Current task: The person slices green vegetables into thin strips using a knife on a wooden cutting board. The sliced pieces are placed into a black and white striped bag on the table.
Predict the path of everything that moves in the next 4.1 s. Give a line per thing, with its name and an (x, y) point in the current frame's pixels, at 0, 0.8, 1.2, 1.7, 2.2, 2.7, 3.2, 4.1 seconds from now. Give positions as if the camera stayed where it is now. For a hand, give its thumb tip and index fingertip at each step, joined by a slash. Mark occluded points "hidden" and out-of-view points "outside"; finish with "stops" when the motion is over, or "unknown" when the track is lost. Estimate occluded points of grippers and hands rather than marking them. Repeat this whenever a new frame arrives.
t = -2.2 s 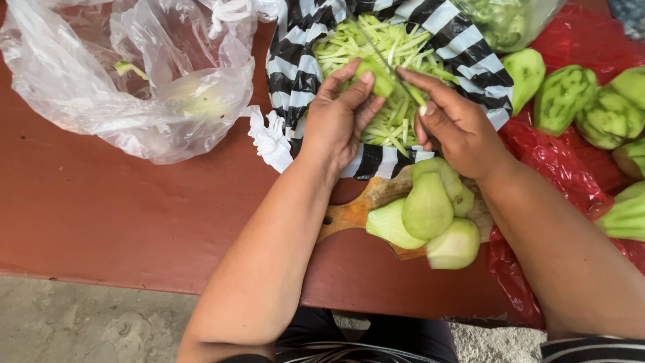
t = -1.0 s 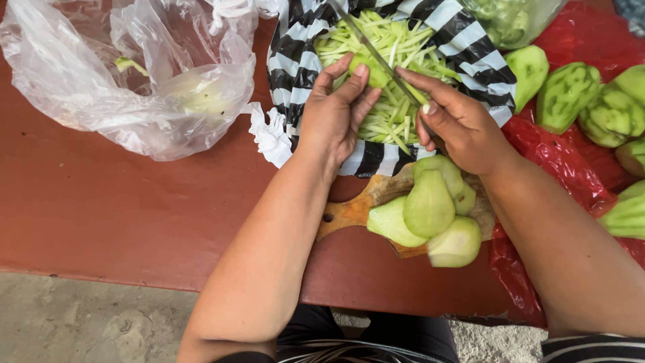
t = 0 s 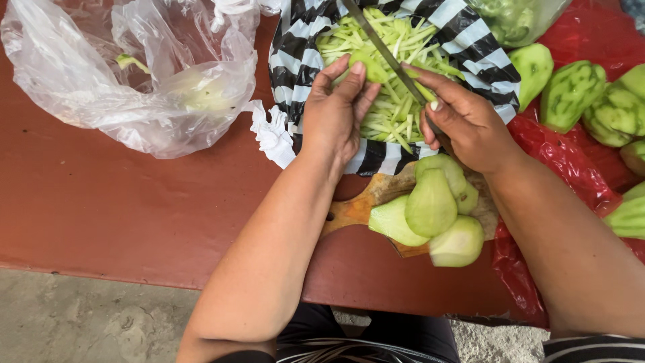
small peeled chayote piece: (372, 69) (411, 92) (370, 69) (391, 80) (375, 73) (385, 75) (414, 102) (394, 84)
left hand: (357, 68)/(351, 61) (399, 93)/(394, 79) (359, 73)/(352, 66) (375, 83)/(373, 72) (363, 77)/(359, 67) (366, 81)/(369, 68) (402, 100)/(403, 89) (378, 82)/(376, 73)
right hand: (431, 102)/(408, 72) (435, 91)/(432, 43) (428, 103)/(403, 80) (428, 101)/(405, 69) (438, 97)/(424, 55) (432, 100)/(404, 76) (429, 94)/(408, 71) (429, 100)/(401, 77)

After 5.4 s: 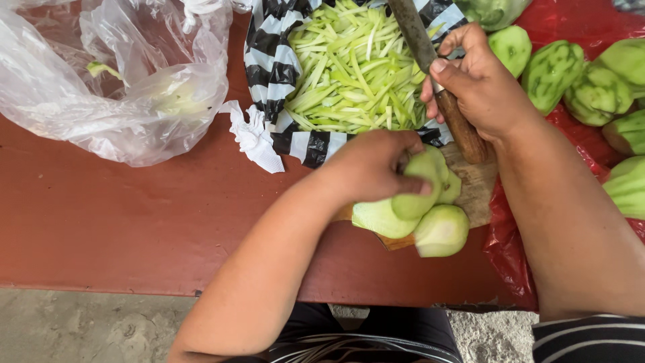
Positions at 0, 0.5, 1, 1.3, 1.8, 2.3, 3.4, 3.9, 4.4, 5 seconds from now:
knife with wooden handle: (432, 73) (436, 71) (391, 83) (399, 80) (384, 83) (405, 75) (379, 81) (408, 75) (425, 69) (389, 80)
peeled chayote half: (416, 188) (364, 70) (346, 62) (366, 78) (341, 61) (381, 90) (332, 57) (386, 92) (327, 52) (336, 54)
left hand: (429, 197)/(422, 153) (358, 70)/(356, 56) (351, 65)/(325, 25) (370, 79)/(359, 36) (342, 64)/(322, 31) (384, 92)/(372, 55) (332, 57)/(310, 32) (389, 92)/(380, 59) (330, 62)/(294, 26) (335, 61)/(307, 28)
right hand: (434, 62)/(440, 49) (440, 57)/(419, 32) (403, 93)/(383, 64) (409, 88)/(394, 50) (403, 98)/(380, 64) (414, 79)/(398, 43) (401, 100)/(377, 67) (417, 81)/(400, 42) (435, 64)/(415, 42) (407, 95)/(383, 66)

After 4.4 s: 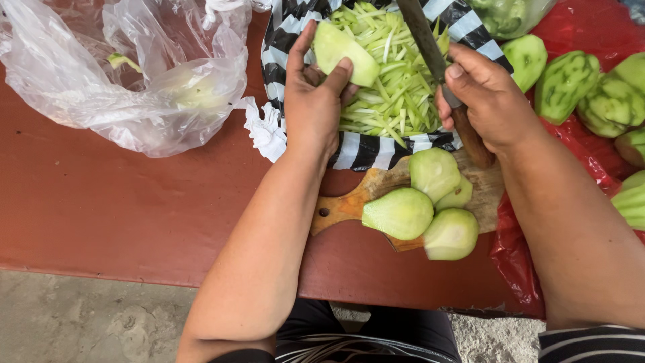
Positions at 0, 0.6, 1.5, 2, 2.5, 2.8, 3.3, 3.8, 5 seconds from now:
knife with wooden handle: (439, 76) (405, 85) (404, 85) (420, 82) (401, 87) (404, 85) (418, 85) (401, 86) (404, 86)
peeled chayote half: (345, 54) (353, 57) (353, 57) (408, 97) (352, 57) (370, 67) (376, 73) (360, 60) (372, 64)
left hand: (346, 65)/(313, 28) (351, 64)/(324, 31) (355, 64)/(328, 31) (407, 102)/(397, 66) (353, 63)/(326, 33) (370, 72)/(348, 41) (373, 79)/(354, 48) (357, 66)/(337, 36) (366, 71)/(351, 50)
right hand: (450, 71)/(431, 49) (423, 100)/(399, 70) (422, 102)/(398, 72) (429, 88)/(412, 53) (424, 103)/(397, 74) (424, 100)/(400, 71) (430, 94)/(407, 62) (421, 106)/(398, 71) (425, 102)/(399, 74)

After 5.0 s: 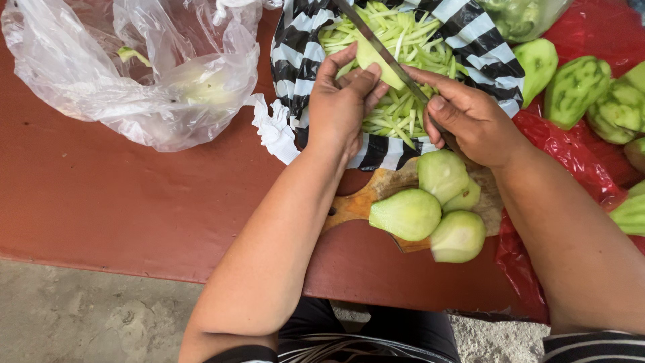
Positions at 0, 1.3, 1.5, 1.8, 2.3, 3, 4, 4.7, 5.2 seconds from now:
knife with wooden handle: (411, 86) (404, 87) (409, 87) (409, 87) (423, 82) (446, 49) (457, 39) (469, 60) (489, 115)
peeled chayote half: (379, 63) (376, 66) (391, 76) (402, 85) (449, 73) hidden hidden hidden hidden
black and white striped bag: (397, 66) (397, 66) (397, 66) (397, 66) (397, 66) (386, 64) (387, 61) (383, 60) (391, 57)
left hand: (373, 70)/(358, 49) (371, 70)/(361, 55) (382, 77)/(378, 64) (378, 73)/(383, 67) (383, 82)/(379, 77) (316, 49)/(312, 28) (359, 73)/(350, 59) (396, 127)/(414, 104) (412, 213)/(415, 175)
right hand: (432, 101)/(407, 73) (428, 104)/(404, 76) (428, 100)/(406, 76) (428, 100)/(403, 73) (434, 88)/(417, 69) (447, 37)/(429, 23) (459, 18)/(442, 26) (456, 75)/(453, 60) (480, 146)/(479, 121)

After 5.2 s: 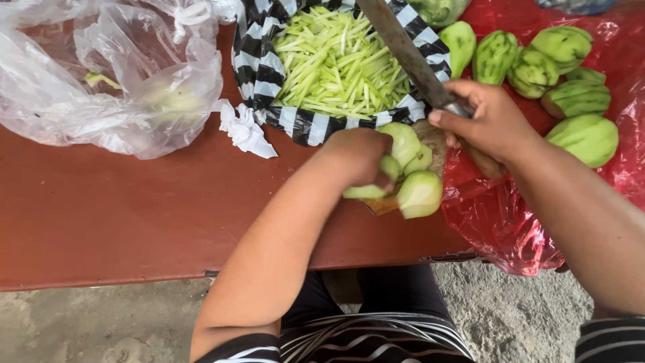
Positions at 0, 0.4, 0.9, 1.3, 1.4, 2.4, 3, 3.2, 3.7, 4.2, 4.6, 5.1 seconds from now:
knife with wooden handle: (435, 94) (476, 148) (537, 159) (565, 104) (543, 95) (358, 59) (352, 61) (356, 57) (348, 64) (373, 55) (350, 64) (345, 68)
peeled chayote half: (373, 179) (371, 143) (370, 128) (379, 96) (375, 89) (335, 54) (324, 53) (332, 55) (317, 53) (349, 64) (328, 58) (307, 50)
left hand: (386, 192)/(383, 158) (376, 130)/(365, 114) (365, 109)/(354, 100) (368, 85)/(365, 75) (365, 75)/(362, 63) (327, 62)/(315, 54) (318, 61)/(304, 52) (329, 61)/(316, 52) (312, 56)/(297, 51) (344, 70)/(331, 56) (322, 60)/(308, 51) (302, 53)/(285, 46)
right hand: (433, 122)/(429, 101) (471, 174)/(468, 153) (520, 183)/(527, 158) (547, 133)/(563, 85) (531, 122)/(553, 57) (372, 77)/(359, 42) (374, 83)/(357, 56) (377, 79)/(360, 48) (374, 86)/(355, 57) (383, 70)/(365, 39) (374, 84)/(355, 54) (374, 88)/(353, 61)

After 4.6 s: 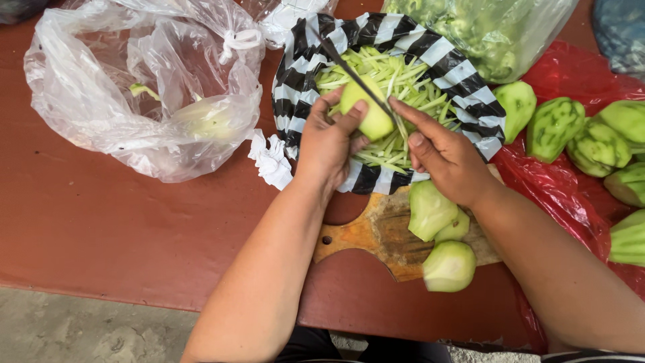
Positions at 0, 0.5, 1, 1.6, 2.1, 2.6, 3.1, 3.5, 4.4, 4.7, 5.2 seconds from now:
knife with wooden handle: (389, 114) (383, 117) (402, 121) (390, 116) (388, 118) (412, 117) (387, 117) (388, 117) (410, 112) (387, 117) (395, 117)
peeled chayote half: (367, 110) (347, 99) (383, 118) (348, 97) (348, 96) (397, 125) (349, 96) (349, 97) (374, 112) (345, 94) (378, 111)
left hand: (361, 104)/(348, 90) (342, 94)/(326, 83) (377, 113)/(365, 97) (345, 101)/(320, 79) (345, 101)/(322, 82) (395, 128)/(378, 95) (347, 99)/(324, 80) (346, 100)/(323, 82) (372, 116)/(348, 90) (342, 102)/(319, 83) (374, 118)/(353, 95)
right hand: (411, 139)/(396, 105) (410, 142)/(392, 111) (415, 132)/(400, 96) (415, 138)/(395, 110) (413, 141)/(393, 111) (420, 129)/(407, 94) (415, 140)/(394, 111) (415, 138)/(394, 109) (427, 127)/(408, 99) (416, 140)/(395, 109) (415, 135)/(397, 102)

